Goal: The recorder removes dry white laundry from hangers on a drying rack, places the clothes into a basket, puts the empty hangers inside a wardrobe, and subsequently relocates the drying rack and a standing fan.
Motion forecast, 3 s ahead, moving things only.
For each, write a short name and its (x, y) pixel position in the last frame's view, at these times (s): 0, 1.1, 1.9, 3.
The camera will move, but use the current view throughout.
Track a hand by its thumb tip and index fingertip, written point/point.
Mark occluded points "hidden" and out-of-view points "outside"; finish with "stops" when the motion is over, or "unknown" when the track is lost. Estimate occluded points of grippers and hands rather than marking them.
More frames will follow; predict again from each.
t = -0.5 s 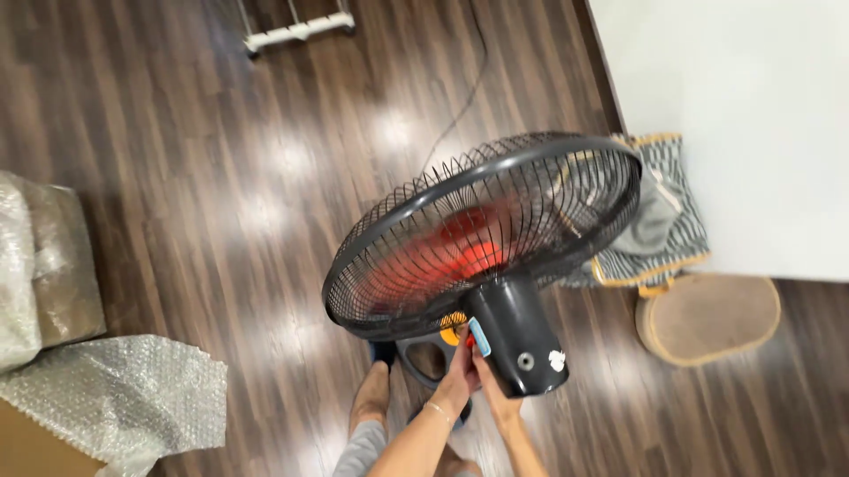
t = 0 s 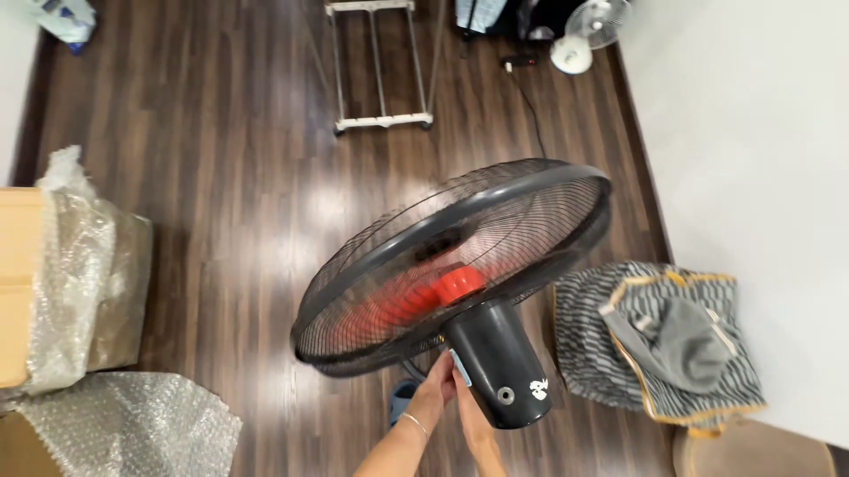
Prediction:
black standing fan with red blades: (471, 307) (438, 196) (438, 199) (569, 308)
left hand: (458, 339)/(475, 350) (418, 266)/(438, 270) (407, 268)/(437, 268) outside/(580, 397)
right hand: (460, 401)/(461, 387) (414, 272)/(431, 263) (410, 287)/(424, 274) outside/(590, 404)

